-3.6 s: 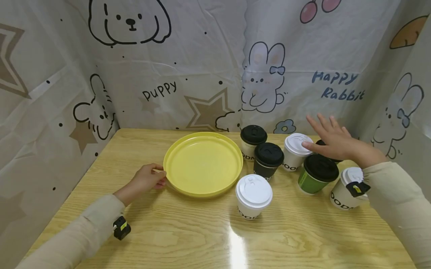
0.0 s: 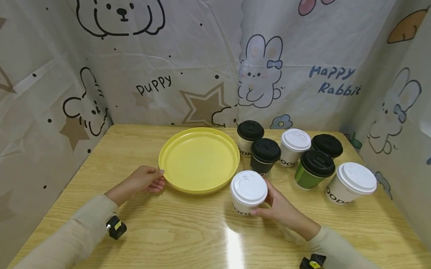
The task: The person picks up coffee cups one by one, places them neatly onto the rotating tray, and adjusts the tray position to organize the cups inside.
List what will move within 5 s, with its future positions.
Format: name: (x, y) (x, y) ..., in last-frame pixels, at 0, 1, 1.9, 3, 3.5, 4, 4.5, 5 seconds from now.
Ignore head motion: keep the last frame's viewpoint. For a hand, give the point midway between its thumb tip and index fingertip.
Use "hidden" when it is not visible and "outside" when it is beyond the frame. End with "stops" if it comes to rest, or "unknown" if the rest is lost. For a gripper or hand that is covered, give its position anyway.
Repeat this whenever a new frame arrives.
white cup with white lid: (248, 194) (234, 164) (199, 164) stops
right hand: (246, 189) (230, 163) (198, 164) (197, 166) (197, 167) (203, 168) (229, 173) (230, 180)

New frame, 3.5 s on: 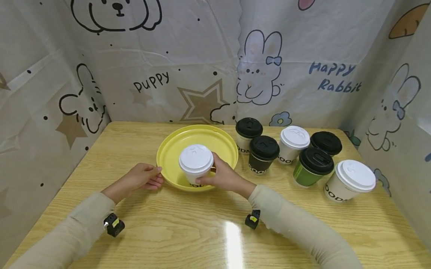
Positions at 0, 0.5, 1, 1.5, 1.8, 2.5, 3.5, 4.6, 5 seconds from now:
white cup with white lid: (197, 165) (196, 165) (196, 165) (195, 164) (189, 164) (184, 164) (183, 163) (174, 156) (174, 155)
left hand: (161, 171) (160, 171) (161, 171) (161, 170) (158, 164) (158, 166) (169, 182) (160, 171) (168, 184)
right hand: (195, 165) (201, 166) (227, 171) (228, 177) (224, 185) (221, 184) (227, 178) (218, 188) (228, 175)

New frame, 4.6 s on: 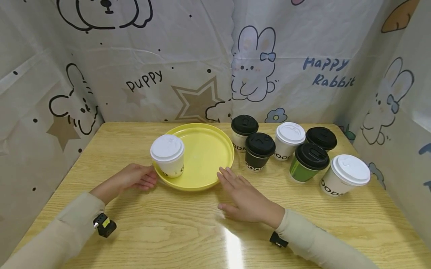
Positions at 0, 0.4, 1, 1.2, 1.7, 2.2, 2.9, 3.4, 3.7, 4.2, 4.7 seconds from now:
white cup with white lid: (169, 155) (168, 155) (168, 155) (167, 153) (166, 147) stops
left hand: (155, 171) (164, 185) (169, 185) (166, 183) (159, 175) (159, 176) (164, 180) stops
right hand: (214, 187) (224, 174) (225, 174) (224, 178) (217, 191) (217, 190) unknown

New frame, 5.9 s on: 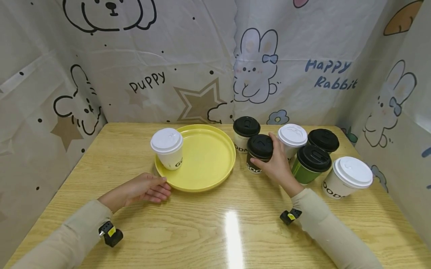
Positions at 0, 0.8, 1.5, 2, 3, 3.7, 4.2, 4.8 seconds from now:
black cup with black lid: (259, 153) (254, 148) (211, 149) (190, 161) (186, 166) stops
right hand: (255, 145) (248, 141) (207, 142) (187, 154) (182, 160) (183, 159) (186, 159) (218, 159)

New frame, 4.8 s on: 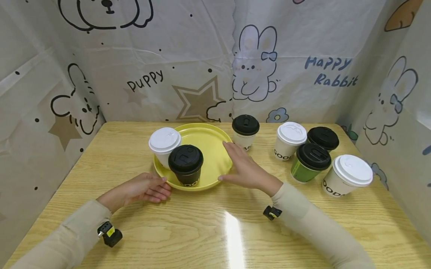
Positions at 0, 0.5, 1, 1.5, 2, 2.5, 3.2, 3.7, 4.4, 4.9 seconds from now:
white cup with white lid: (166, 146) (166, 146) (167, 138) (169, 132) (169, 132) (170, 132) (172, 130) (179, 129) stops
black cup with black lid: (187, 165) (187, 165) (177, 163) (171, 160) (171, 160) (171, 160) (169, 158) (166, 151) stops
left hand: (166, 183) (167, 183) (159, 175) (155, 167) (158, 178) (174, 189) (172, 187) (162, 180) (163, 180) (171, 188)

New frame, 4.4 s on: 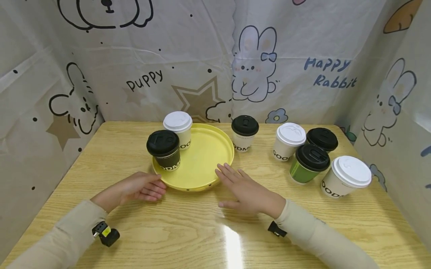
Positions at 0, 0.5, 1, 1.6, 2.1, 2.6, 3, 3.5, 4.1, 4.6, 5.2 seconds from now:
white cup with black lid: (244, 134) (244, 134) (244, 134) (244, 134) (244, 134) (244, 134) (245, 134) (244, 134) (245, 133) (240, 127) (205, 145)
left hand: (162, 180) (170, 188) stops

